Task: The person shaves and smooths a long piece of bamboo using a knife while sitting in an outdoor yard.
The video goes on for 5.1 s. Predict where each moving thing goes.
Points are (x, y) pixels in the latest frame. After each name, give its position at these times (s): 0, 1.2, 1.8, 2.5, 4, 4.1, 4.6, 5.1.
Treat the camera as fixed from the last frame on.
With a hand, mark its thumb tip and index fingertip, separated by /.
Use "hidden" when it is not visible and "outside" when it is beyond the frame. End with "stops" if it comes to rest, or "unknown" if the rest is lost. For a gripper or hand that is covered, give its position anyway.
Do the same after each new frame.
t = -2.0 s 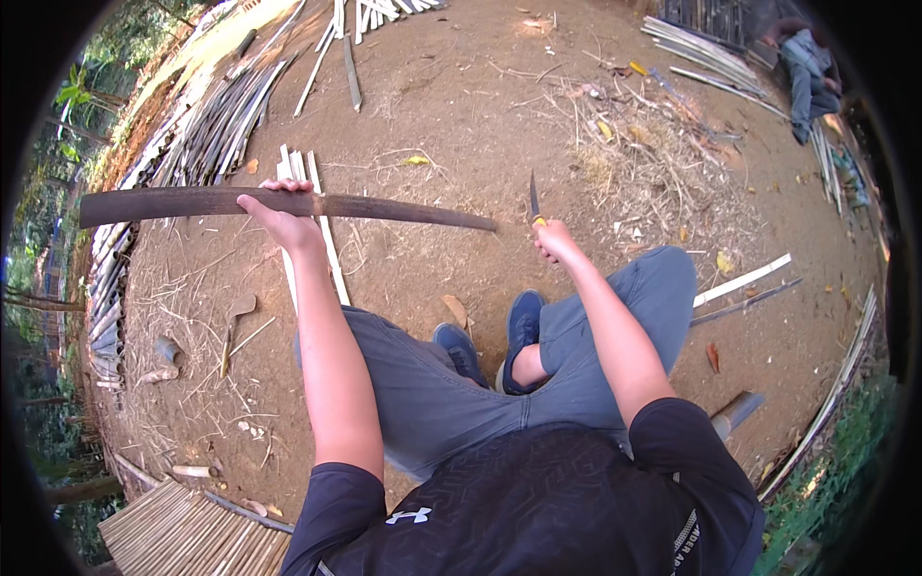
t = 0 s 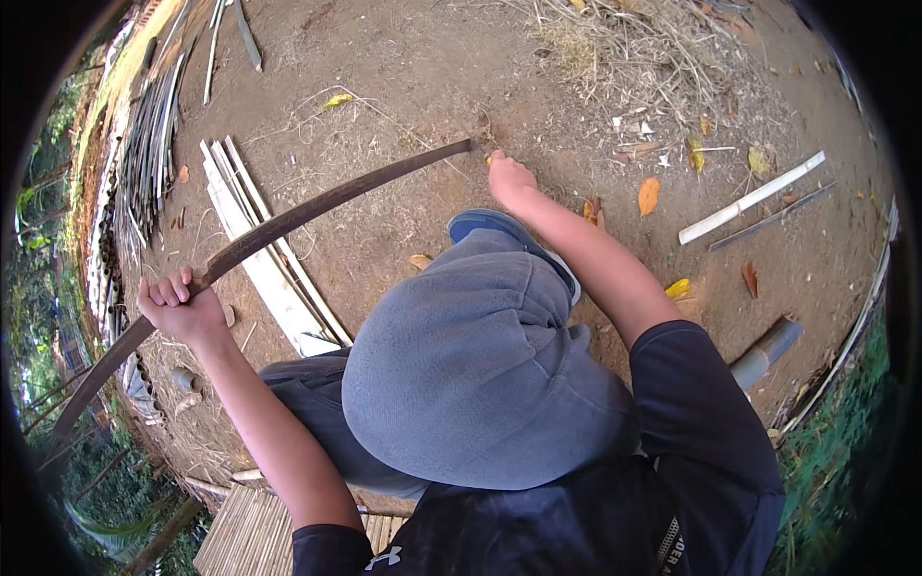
long dark bamboo strip: (223, 264) (225, 262) (204, 279) (181, 274) (178, 284) (180, 271) (174, 288) (184, 278)
knife with yellow handle: (487, 158) (487, 155) (439, 20) (361, 88) (303, 201) (298, 201) (279, 216) (281, 219)
left hand: (144, 286)/(163, 309) (145, 282)/(165, 308) (142, 276)/(171, 286) (154, 243)/(174, 239) (119, 302)/(146, 297) (114, 297)/(143, 293) (112, 322)/(141, 294) (117, 328)/(142, 303)
right hand: (488, 172)/(487, 165) (496, 170)/(493, 164) (459, 42)/(482, 51) (367, 142)/(386, 145) (330, 230)/(346, 204) (327, 231)/(340, 204) (329, 242)/(327, 207) (330, 242)/(325, 213)

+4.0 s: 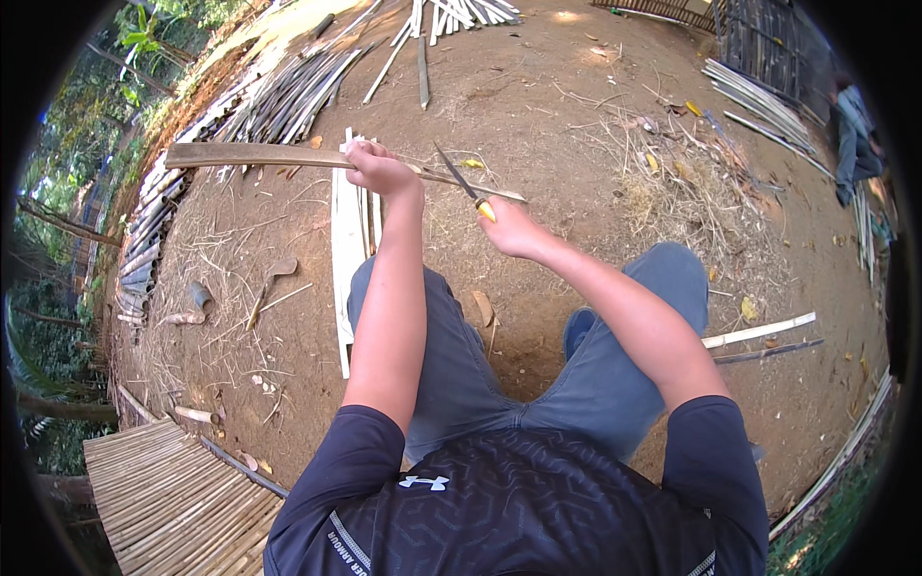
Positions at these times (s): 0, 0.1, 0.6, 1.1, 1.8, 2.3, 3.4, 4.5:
long dark bamboo strip: (396, 168) (401, 164) (370, 173) (380, 174) (378, 170) (405, 178) (409, 145) (409, 134)
knife with yellow handle: (471, 193) (466, 192) (443, 194) (442, 197) (498, 162) (494, 157) (519, 123) (523, 112)
left hand: (347, 141)/(367, 157) (344, 136)/(365, 153) (313, 149)/(340, 158) (307, 156)/(337, 162) (315, 152)/(342, 165) (326, 145)/(352, 159) (333, 137)/(351, 127) (349, 122)/(373, 121)
right hand: (479, 216)/(489, 211) (474, 217)/(484, 210) (466, 226)/(471, 209) (466, 228)/(467, 213) (498, 193)/(509, 184) (482, 217)/(498, 186) (504, 183)/(514, 154) (508, 174)/(516, 145)

